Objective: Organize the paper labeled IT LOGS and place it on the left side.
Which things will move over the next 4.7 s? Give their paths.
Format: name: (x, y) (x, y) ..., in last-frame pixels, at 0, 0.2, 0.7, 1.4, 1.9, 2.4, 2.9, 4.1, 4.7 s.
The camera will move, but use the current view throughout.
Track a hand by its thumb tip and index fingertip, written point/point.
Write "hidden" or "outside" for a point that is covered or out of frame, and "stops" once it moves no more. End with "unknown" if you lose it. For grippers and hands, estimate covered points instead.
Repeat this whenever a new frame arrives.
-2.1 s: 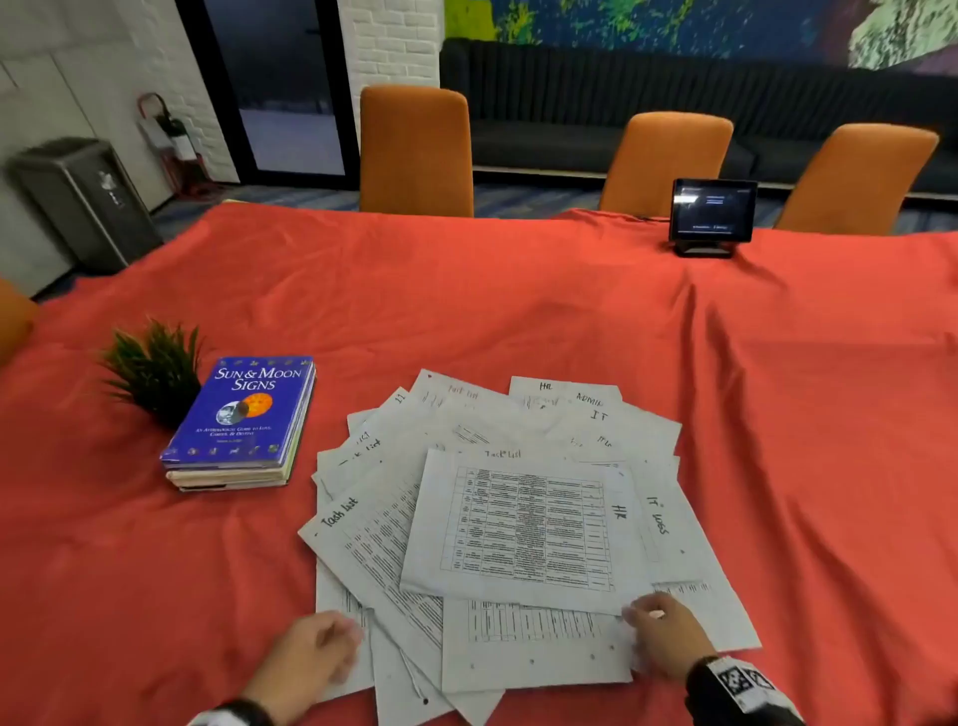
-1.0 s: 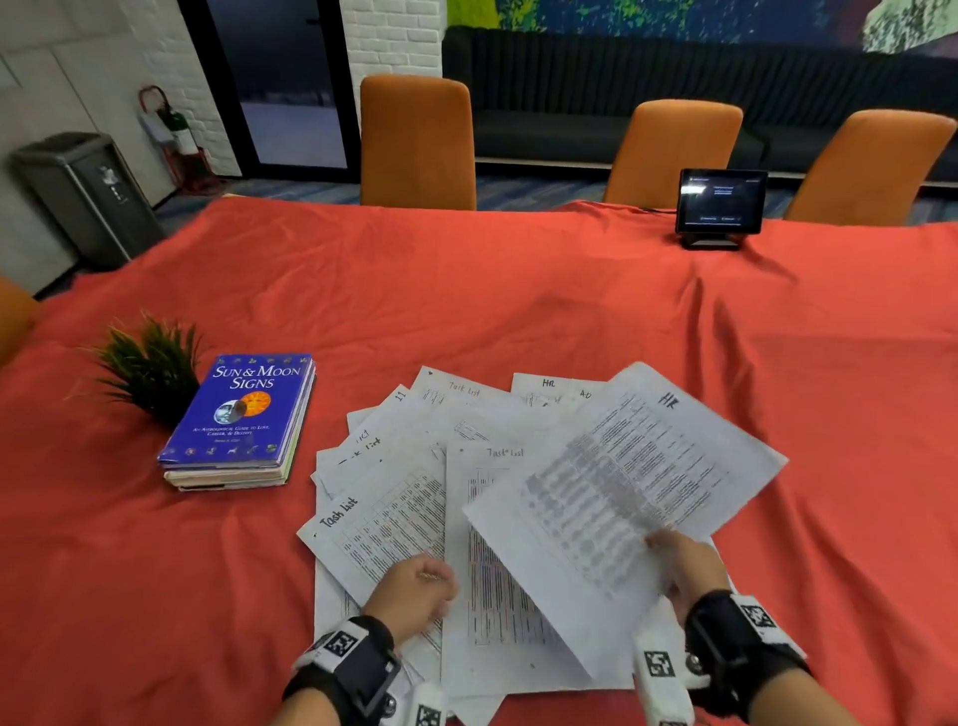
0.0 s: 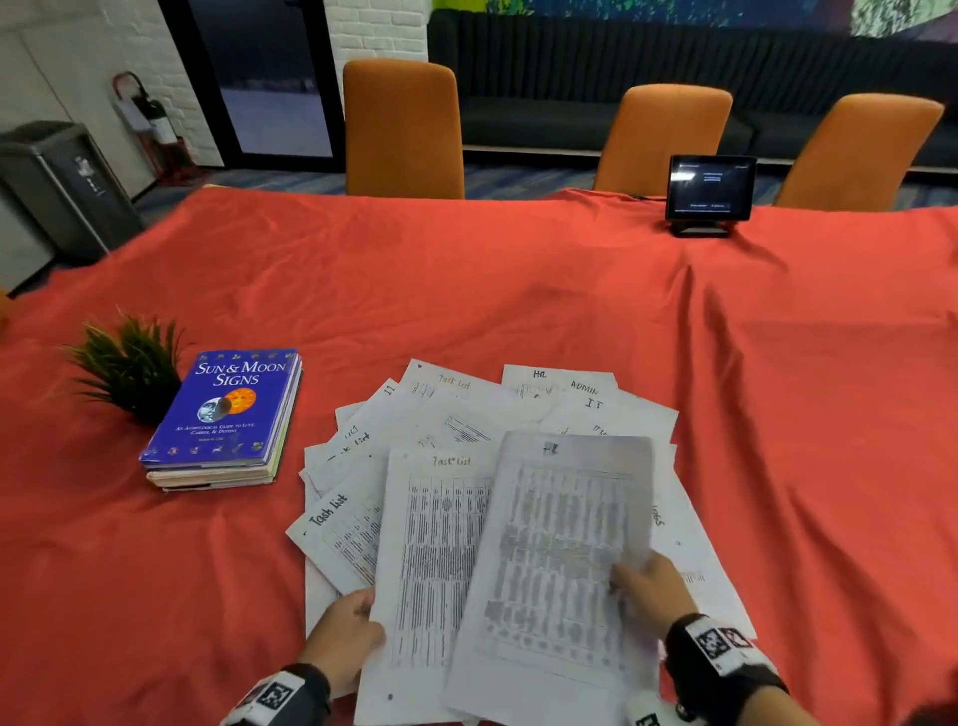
printed sheet labeled HR: (558, 566) (484, 576) (441, 571) (421, 573) (416, 559) (415, 570) hidden hidden hidden
papers labeled IT LOGS in large letters: (645, 513) (645, 513) (645, 513) (564, 504) (615, 437) (534, 478) (433, 575) (419, 463) (411, 473)
left hand: (367, 645)/(395, 618) (369, 661)/(390, 644) (369, 634)/(384, 609) (346, 635)/(365, 610) (343, 623)/(362, 598) (350, 626)/(376, 609) (384, 619)/(391, 601) (351, 475)/(342, 449) (346, 477)/(342, 458)
right hand: (615, 571)/(612, 580) (535, 562)/(534, 552) (521, 545)/(530, 533) (628, 550)/(631, 571) (670, 441)/(664, 440) (609, 438)/(598, 433) (488, 514)/(483, 506) (512, 446)/(505, 423) (506, 458)/(489, 439)

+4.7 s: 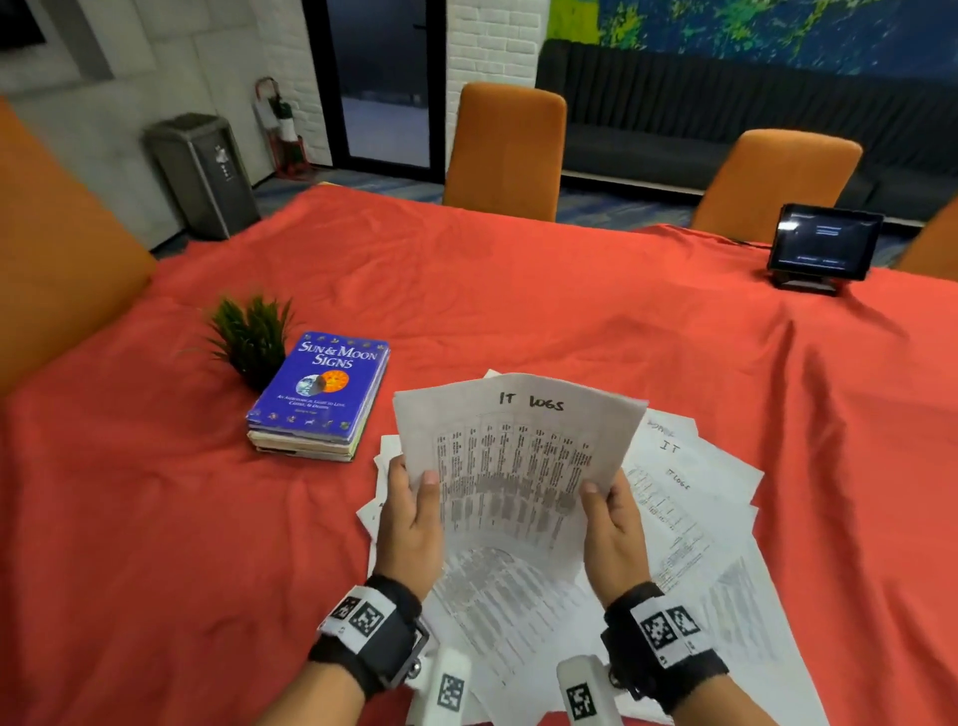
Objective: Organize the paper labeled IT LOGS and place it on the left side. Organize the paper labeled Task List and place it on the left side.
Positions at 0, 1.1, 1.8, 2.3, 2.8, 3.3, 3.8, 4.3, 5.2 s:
papers labeled IT LOGS in large letters: (509, 479) (217, 626) stops
papers labeled Task List: (494, 599) (494, 599) (481, 576) (487, 571) (537, 629) (533, 610) (523, 593) (537, 576) (643, 552)
left hand: (434, 471)/(434, 452) (140, 630)/(97, 628) (405, 560)/(410, 558) (426, 581)/(428, 582) (421, 574)/(413, 553) (432, 561)/(433, 547) (446, 589)/(456, 581) (474, 593)/(489, 562) (432, 570)/(418, 544)
right hand: (588, 484)/(575, 462) (566, 579)/(574, 565) (596, 637)/(606, 632) (568, 588)/(566, 566) (606, 590)/(592, 594) (601, 590)/(592, 595) (611, 593)/(600, 571) (600, 570)/(606, 556) (694, 577)/(693, 585)

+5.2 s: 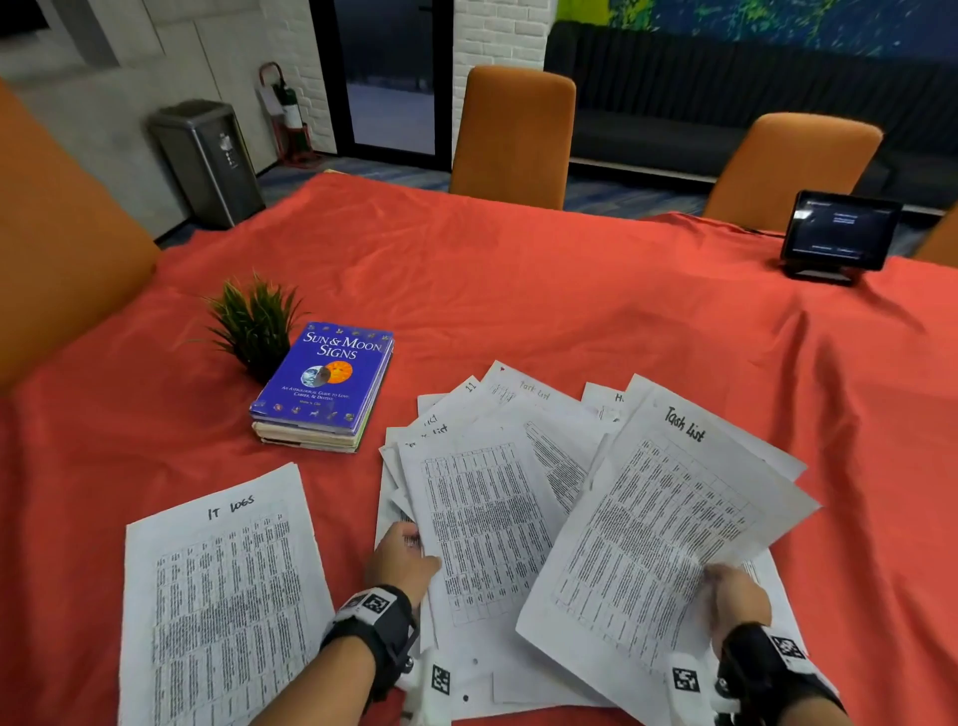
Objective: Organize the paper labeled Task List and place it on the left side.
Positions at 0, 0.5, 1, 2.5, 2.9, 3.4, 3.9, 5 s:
papers labeled Task List: (651, 546) (610, 564) (512, 591) (494, 457) (492, 458) (468, 467) (251, 569) (228, 622)
left hand: (437, 563)/(424, 536) (430, 553)/(432, 547) (436, 580)/(447, 584) (417, 441)/(389, 408) (410, 453)/(414, 425) (378, 485)/(385, 484) (132, 636)/(154, 630) (301, 574)/(320, 568)
right hand: (703, 571)/(702, 579) (676, 572)/(663, 567) (587, 568)/(571, 553) (572, 450)/(557, 439) (570, 464)/(552, 452) (549, 449)/(537, 454) (472, 511)/(466, 506) (549, 567)/(549, 556)

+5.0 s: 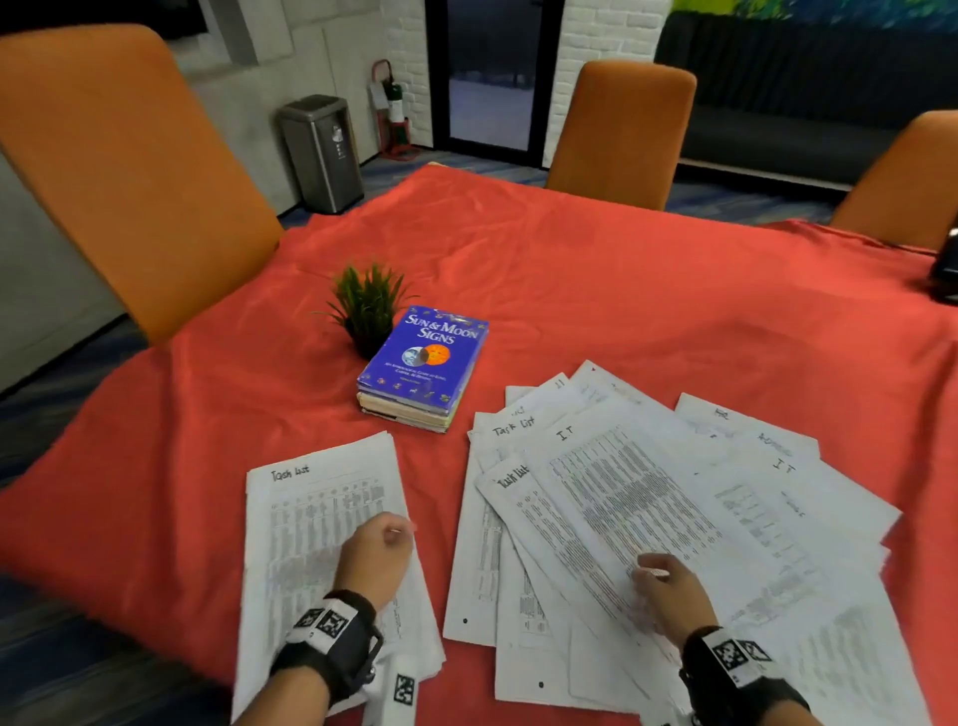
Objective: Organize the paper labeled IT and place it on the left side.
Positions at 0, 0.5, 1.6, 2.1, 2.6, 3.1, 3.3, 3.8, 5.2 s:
papers labeled IT: (636, 497) (636, 497) (823, 609) (783, 578) (709, 576) (656, 576) (577, 587) (533, 590) (569, 567)
left hand: (399, 537)/(417, 534) (571, 574)/(576, 567) (651, 601)/(661, 606) (596, 568)/(604, 561) (514, 517)/(501, 490) (473, 537)/(477, 512) (491, 546)/(464, 517) (459, 570)/(452, 557) (481, 537)/(480, 524)
right hand: (636, 576)/(635, 564) (675, 643)/(680, 600) (728, 574)/(742, 575) (741, 571)/(744, 567) (758, 627)/(746, 601) (726, 626)/(711, 588) (650, 621)/(631, 587) (698, 574)/(746, 548) (619, 575)/(606, 569)

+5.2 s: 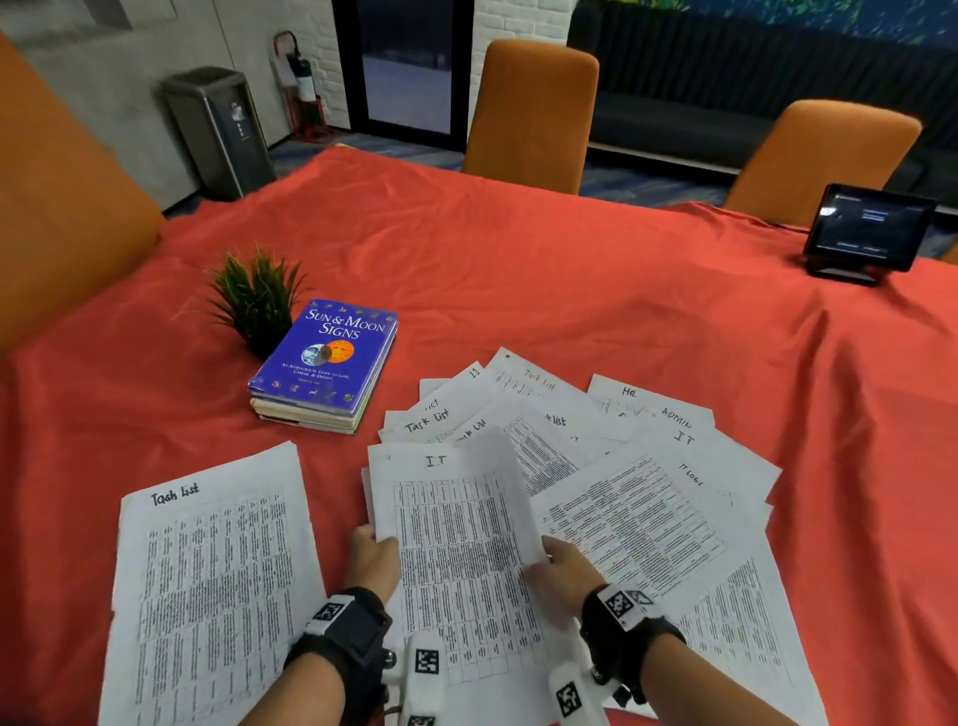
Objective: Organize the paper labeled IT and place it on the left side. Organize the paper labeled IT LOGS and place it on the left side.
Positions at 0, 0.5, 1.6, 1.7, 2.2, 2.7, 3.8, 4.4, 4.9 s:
papers labeled IT: (461, 569) (496, 422) (445, 454) (396, 454) (221, 585) (227, 587) (219, 585) stops
papers labeled IT LOGS in small letters: (636, 531) (636, 531) (636, 531) (636, 531) (636, 531) (636, 531) (656, 551) (595, 548) (574, 549)
left hand: (388, 541)/(389, 527) (398, 423)/(398, 396) (361, 456)/(367, 442) (309, 453)/(317, 429) (115, 597)/(131, 590) (132, 600)/(120, 594) (526, 583)/(528, 581) (480, 536)/(488, 535) (504, 503)/(506, 504)
right hand: (528, 563)/(516, 558) (564, 466)/(565, 430) (532, 453)/(519, 442) (509, 456)/(500, 447) (498, 532)/(485, 519) (548, 544)/(539, 527) (706, 614)/(705, 618) (667, 523)/(657, 522) (647, 538)/(642, 542)

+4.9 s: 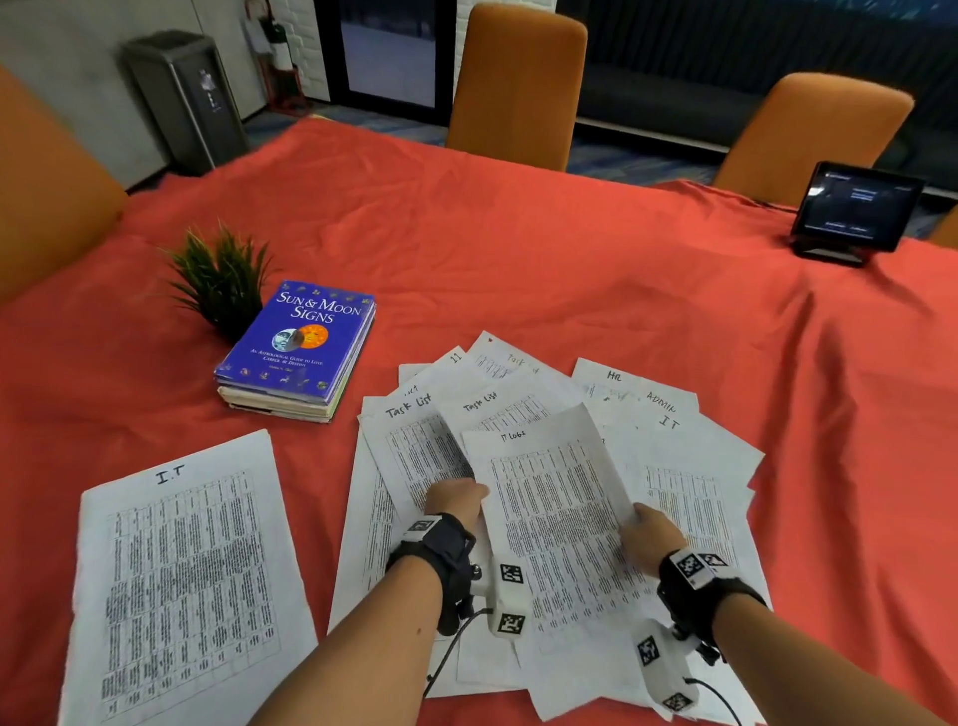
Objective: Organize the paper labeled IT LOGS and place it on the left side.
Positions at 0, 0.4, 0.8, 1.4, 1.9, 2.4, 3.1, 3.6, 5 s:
papers labeled IT LOGS in small letters: (557, 536) (543, 520) (486, 581) (501, 543) (637, 556) (557, 599) (553, 441) (523, 447) (177, 581)
left hand: (485, 493)/(486, 493) (479, 474)/(479, 469) (409, 535)/(413, 534) (448, 483)/(462, 476) (437, 530)/(436, 514) (466, 553)/(468, 558) (462, 425)/(458, 394) (435, 422)/(438, 398) (78, 648)/(91, 638)
right hand: (630, 525)/(625, 529) (611, 508)/(608, 514) (562, 510)/(559, 501) (543, 514)/(542, 501) (688, 546)/(691, 555) (613, 557)/(613, 563) (639, 423)/(635, 405) (595, 460)/(595, 430) (535, 534)/(528, 517)

